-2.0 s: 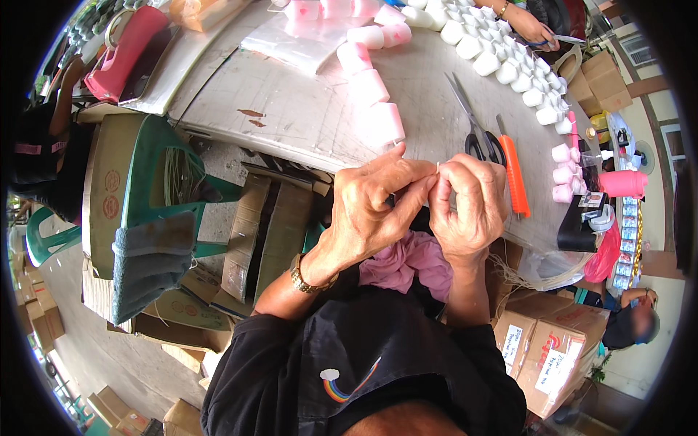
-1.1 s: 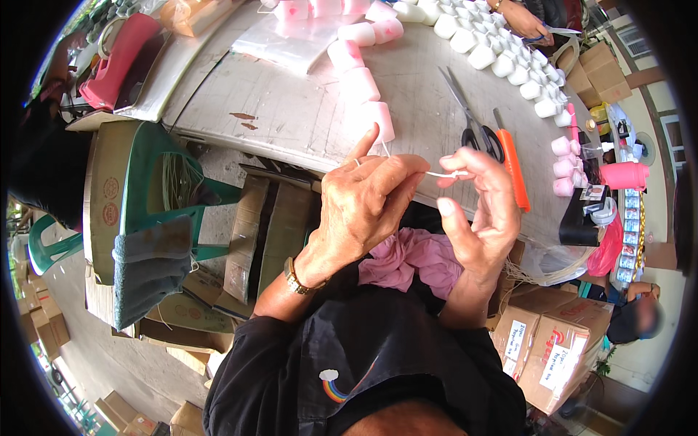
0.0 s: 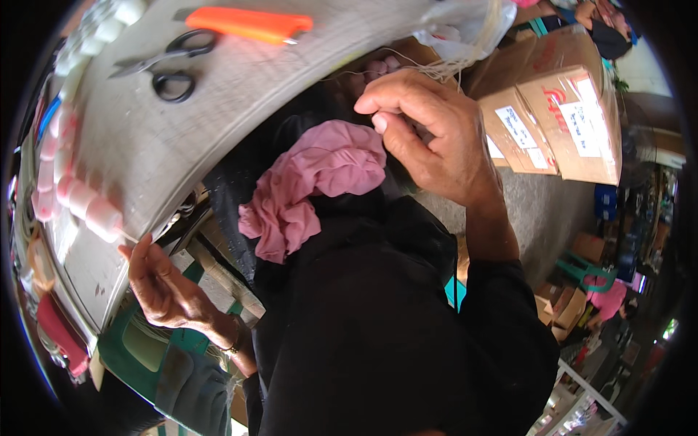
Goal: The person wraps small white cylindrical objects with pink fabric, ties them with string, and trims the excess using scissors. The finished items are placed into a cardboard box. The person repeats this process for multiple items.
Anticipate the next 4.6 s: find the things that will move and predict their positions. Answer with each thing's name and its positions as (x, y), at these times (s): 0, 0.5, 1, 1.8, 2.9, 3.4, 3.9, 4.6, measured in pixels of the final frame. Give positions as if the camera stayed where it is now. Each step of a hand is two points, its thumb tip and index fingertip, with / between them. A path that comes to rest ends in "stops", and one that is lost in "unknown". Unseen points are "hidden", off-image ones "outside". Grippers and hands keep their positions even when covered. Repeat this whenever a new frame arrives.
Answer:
white wick string: (130, 238) (126, 233) (124, 231) (124, 233) (125, 231) (128, 239) (151, 263) (131, 283)
left hand: (147, 250)/(143, 237) (132, 239)/(126, 229) (127, 233)/(125, 225) (126, 235)/(124, 229) (128, 233)/(125, 223) (139, 251)/(131, 238) (135, 272)/(126, 252) (126, 306)/(111, 279)
right hand: (382, 115)/(367, 103) (422, 137)/(424, 131) (435, 138)/(430, 131) (427, 139)/(423, 133) (415, 147)/(411, 138) (347, 174)/(342, 164) (139, 249)/(100, 228) (116, 248)/(105, 229)

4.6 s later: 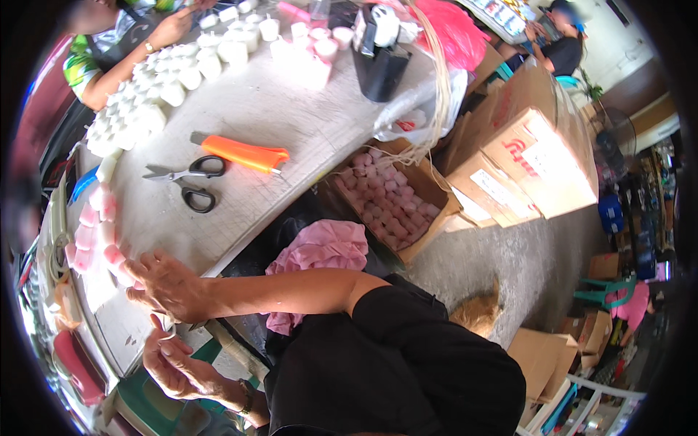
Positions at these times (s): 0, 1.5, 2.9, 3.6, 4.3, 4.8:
pink cylindrical candle: (140, 292) (205, 358) (207, 347) (217, 356) (190, 352) (194, 347)
white wick string: (168, 331) (161, 332) (170, 326) (175, 329) (159, 317) (153, 323)
pink cloth: (316, 253) (287, 292) (287, 282) (294, 281) (244, 306) (256, 298)
left hand: (162, 346)/(152, 326) (185, 362)/(190, 343) (188, 347)/(192, 333) (190, 354)/(200, 334) (195, 371)/(173, 345) (190, 348)/(179, 344)
right hand: (151, 308)/(142, 292) (284, 280)/(282, 272) (289, 280)/(283, 284) (270, 273)/(262, 265) (220, 301)/(221, 288) (233, 311)/(229, 291)

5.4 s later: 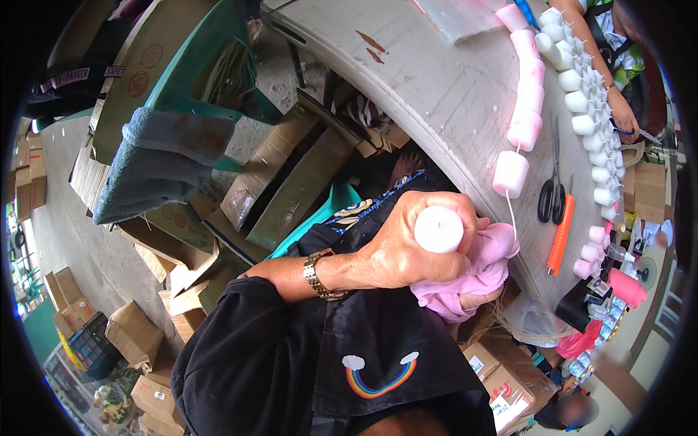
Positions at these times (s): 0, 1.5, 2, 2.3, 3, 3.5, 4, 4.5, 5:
pink cylindrical candle: (438, 230) (456, 259) (448, 262) (441, 265) (443, 237) (455, 248) stops
white wick string: (513, 220) (485, 209) (466, 210) (465, 212) (483, 204) (491, 207) (488, 204) stops
black-handled scissors: (554, 183) (554, 183) (554, 183) (554, 183) (554, 183) (551, 167) (578, 225) (588, 331) (584, 328)
left hand: (461, 267)/(459, 255) (449, 273)/(470, 245) (441, 269)/(459, 247) (430, 270)/(454, 251) (440, 252)/(456, 230) (451, 259)/(472, 243) (463, 263)/(463, 244) (455, 262)/(455, 250) (464, 258)/(453, 245)
right hand: (451, 251)/(465, 233) (471, 291)/(486, 282) (462, 270)/(474, 272) (457, 269)/(467, 264) (559, 235)/(580, 214) (545, 183)/(563, 164) (563, 227)/(569, 202) (574, 333)/(590, 310) (526, 282)/(530, 268)

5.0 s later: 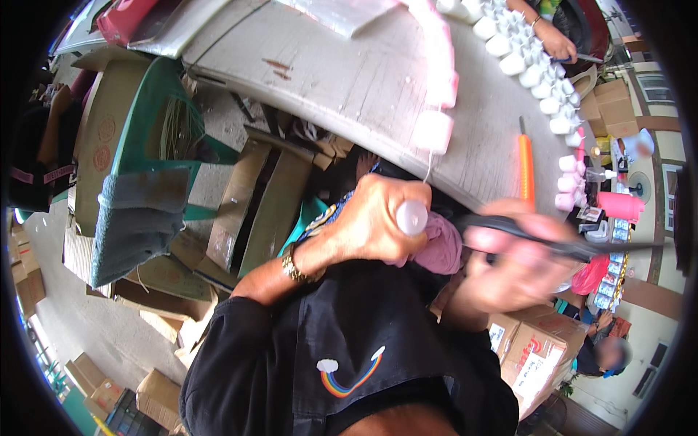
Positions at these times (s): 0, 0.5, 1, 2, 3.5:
pink cylindrical candle: (411, 217) (399, 231) (327, 244) (328, 248) (408, 214)
white wick string: (429, 168) (428, 175) (383, 187) (400, 191) (412, 137)
black-handled scissors: (551, 244) (522, 198) (450, 244) (389, 270) (514, 127)
left hand: (426, 227)/(410, 218) (415, 240)/(403, 222) (325, 215)/(342, 237) (317, 243)/(381, 195) (424, 245)/(410, 142)
right hand: (479, 225)/(481, 210) (491, 203)/(495, 178) (437, 273)/(433, 224) (404, 314)/(385, 265) (398, 230)/(421, 186)

